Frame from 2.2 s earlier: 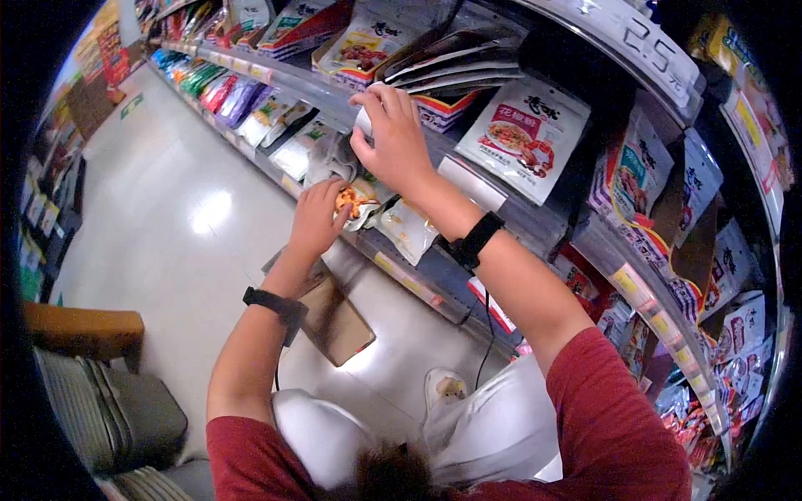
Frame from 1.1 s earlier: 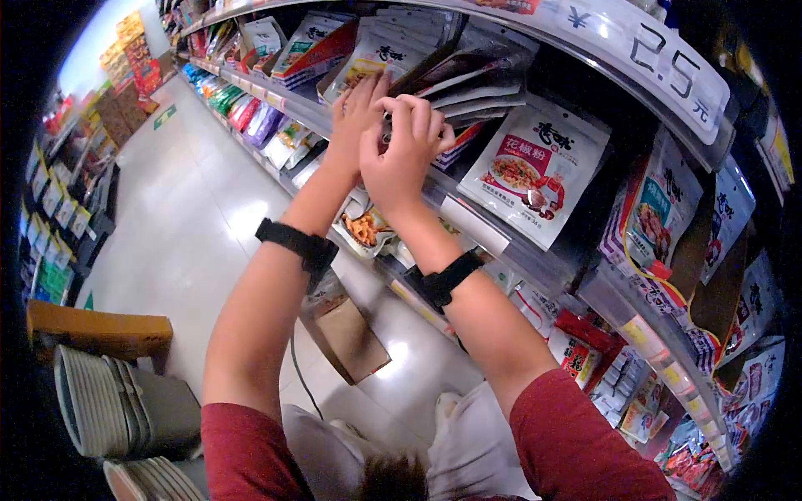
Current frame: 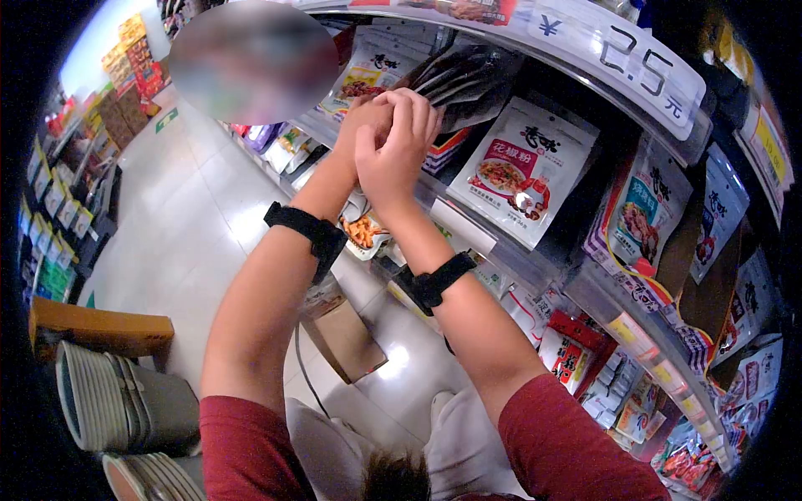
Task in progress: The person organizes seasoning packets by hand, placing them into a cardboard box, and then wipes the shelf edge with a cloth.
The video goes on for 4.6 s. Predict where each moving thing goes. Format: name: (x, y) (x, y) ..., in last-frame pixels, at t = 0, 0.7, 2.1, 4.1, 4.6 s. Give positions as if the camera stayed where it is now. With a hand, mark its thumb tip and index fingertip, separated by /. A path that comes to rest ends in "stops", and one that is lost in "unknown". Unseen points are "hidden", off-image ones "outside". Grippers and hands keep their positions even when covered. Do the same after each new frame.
stack of white and red seasoning packets: (461, 78) (460, 81) (491, 70) (479, 85) (457, 61)
left hand: (407, 131)/(405, 119) (407, 118)/(401, 94) (389, 176)/(378, 130) (303, 154)/(313, 136) (346, 164)/(349, 121)
right hand: (372, 119)/(382, 99) (412, 115)/(442, 96) (474, 70)/(488, 50) (454, 71)/(459, 47) (431, 72)/(452, 51)

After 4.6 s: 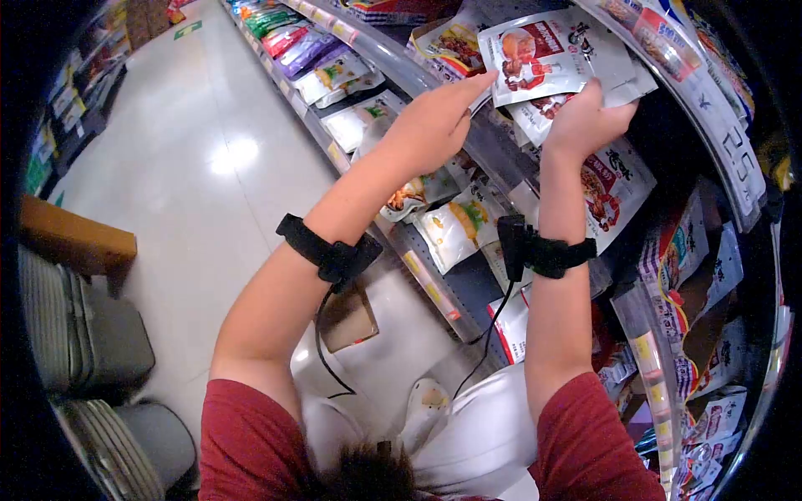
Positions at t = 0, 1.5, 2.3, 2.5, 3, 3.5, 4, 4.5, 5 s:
stack of white and red seasoning packets: (558, 65) (542, 50) (579, 75) (585, 78) (587, 71) (589, 71) (588, 65) (560, 68) (550, 54)
left hand: (467, 110)/(494, 69) (479, 126)/(497, 86) (507, 147)/(547, 110) (505, 157)/(534, 110) (513, 152)/(523, 112) (526, 135)/(531, 99) (515, 108)/(522, 88) (473, 81)/(475, 61) (464, 68)/(460, 39)
right hand: (595, 72)/(614, 66) (553, 65)/(576, 46) (621, 88)/(640, 88) (631, 95)/(650, 96) (623, 95)/(636, 91) (630, 91)/(649, 91) (627, 90)/(648, 84) (604, 83)/(616, 76) (610, 67)/(617, 69)

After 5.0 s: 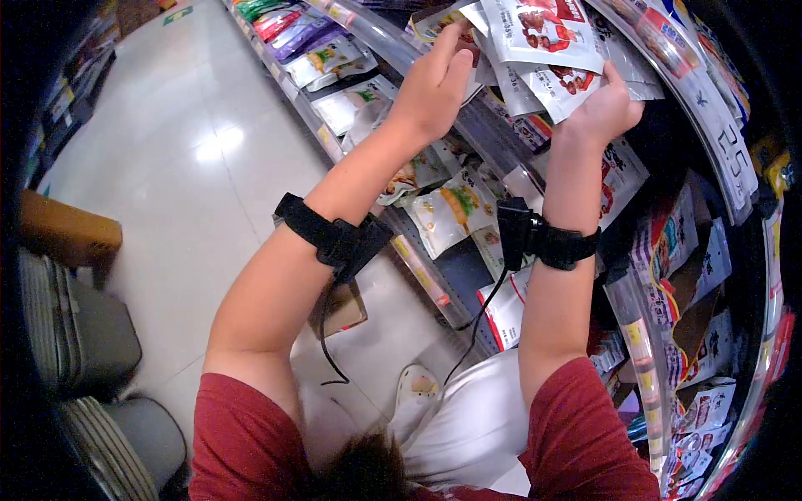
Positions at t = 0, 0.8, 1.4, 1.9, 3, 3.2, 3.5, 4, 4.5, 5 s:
stack of white and red seasoning packets: (551, 44) (541, 33) (523, 22) (498, 37) (360, 98) (342, 129) (375, 155) (433, 157) (445, 172) (441, 174)
left hand: (468, 50)/(465, 23) (458, 52)/(460, 28) (410, 64)/(427, 69) (388, 44)/(410, 51) (321, 93)/(354, 101) (317, 126)/(344, 135) (331, 143)/(353, 168) (390, 141)/(401, 153) (417, 152)/(424, 164) (423, 152)/(404, 145)
right hand: (610, 59)/(617, 62) (600, 45)/(606, 50) (564, 33)/(588, 27) (542, 29)/(569, 23) (411, 88)/(442, 66) (386, 123)/(410, 101) (409, 149)/(428, 132) (472, 144)/(489, 129) (477, 163)/(499, 148) (460, 156)/(482, 138)

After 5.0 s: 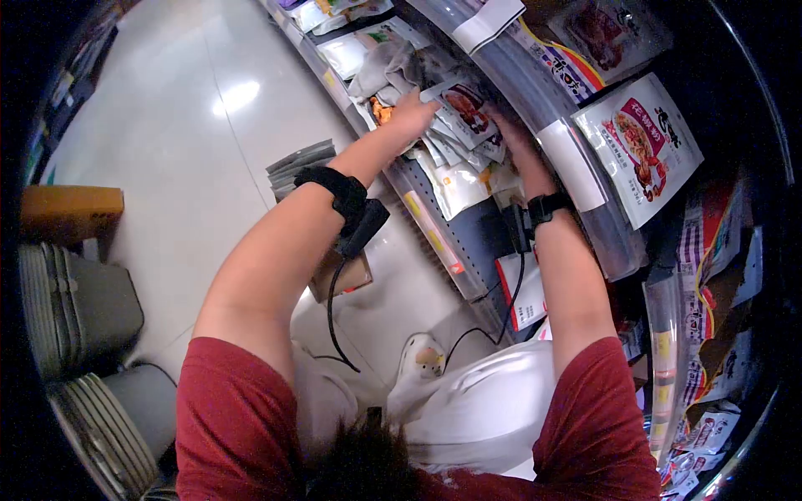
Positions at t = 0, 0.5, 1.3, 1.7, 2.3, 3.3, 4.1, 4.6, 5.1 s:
white and red seasoning packet: (466, 110) (470, 110) (461, 101) (411, 92) (331, 158) (309, 200) (311, 207) (314, 205) (311, 200)
left hand: (441, 97)/(420, 90) (433, 108)/(423, 92) (440, 123)/(431, 106) (387, 69)/(377, 76) (301, 159)/(289, 156) (288, 205)/(282, 198) (295, 219)/(269, 221) (297, 223)/(275, 175) (289, 217)/(269, 162)
right hand: (486, 106)/(511, 89) (482, 102)/(509, 85) (459, 100)/(500, 83) (432, 82)/(467, 62) (356, 149)/(356, 132) (326, 187)/(326, 178) (326, 205)/(338, 187) (319, 255)/(316, 235) (311, 243)/(302, 219)

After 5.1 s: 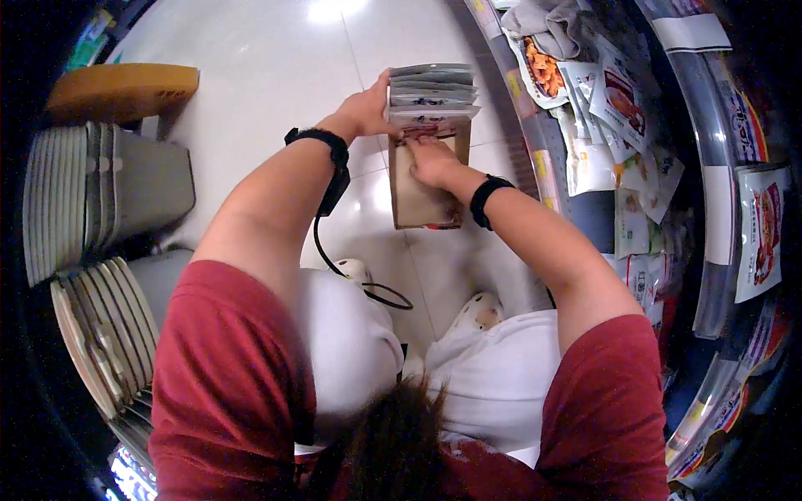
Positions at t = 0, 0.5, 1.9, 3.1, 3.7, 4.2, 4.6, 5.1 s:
white and red seasoning packet: (431, 120) (429, 117) (429, 115) (439, 107) (466, 135) stops
white and red seasoning packet: hidden hidden hidden hidden (636, 104) (623, 89) (608, 67) (460, 84)
left hand: (400, 130)/(391, 66) (399, 123)/(390, 65) (432, 98)/(422, 41) (430, 105)/(453, 64) (487, 77)/(495, 35) (595, 113)/(604, 91) (584, 73)/(568, 27) (419, 84)/(413, 78)
right hand: (414, 165)/(410, 136) (410, 160)/(405, 137) (439, 157)/(439, 151) (431, 151)/(432, 138) (568, 65)/(579, 58) (616, 89)/(648, 98) (618, 69)/(653, 68) (489, 84)/(498, 67)

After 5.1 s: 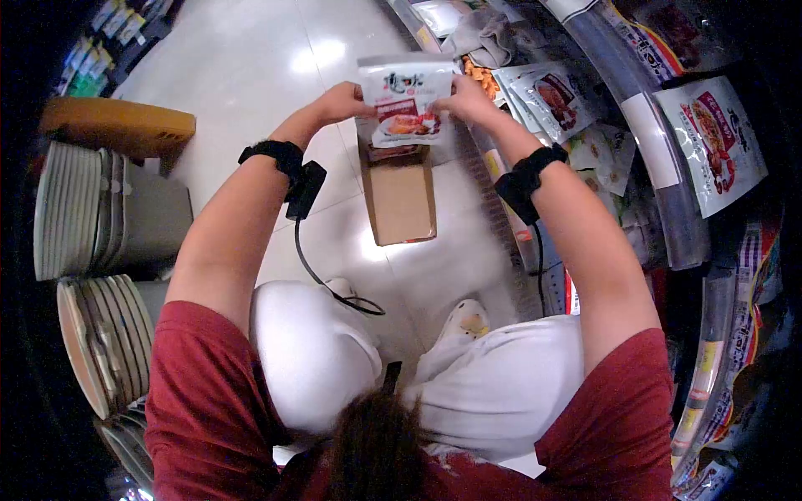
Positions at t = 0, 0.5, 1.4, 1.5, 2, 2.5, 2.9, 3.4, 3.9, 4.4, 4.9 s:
white and red seasoning packet: (406, 103) (388, 124) (390, 137) (391, 138) (392, 143) (390, 145) (393, 144) (398, 140) (405, 130) (403, 136) hidden
left hand: (376, 109)/(372, 106) (363, 134)/(366, 120) (362, 141)/(352, 137) (363, 141)/(352, 138) (367, 146)/(357, 143) (366, 148)/(345, 130) (388, 130)/(373, 79) (418, 125)/(401, 92) (391, 125)/(401, 91) (396, 134)/(402, 84) (474, 97)/(480, 56)
right hand: (433, 100)/(441, 86) (415, 129)/(419, 111) (414, 141)/(415, 127) (415, 142)/(417, 128) (420, 139)/(427, 133) (415, 130)/(423, 118) (403, 192)/(399, 181) (392, 171)/(391, 166) (396, 165)/(397, 163) (463, 66)/(470, 61) (565, 88)/(562, 100)

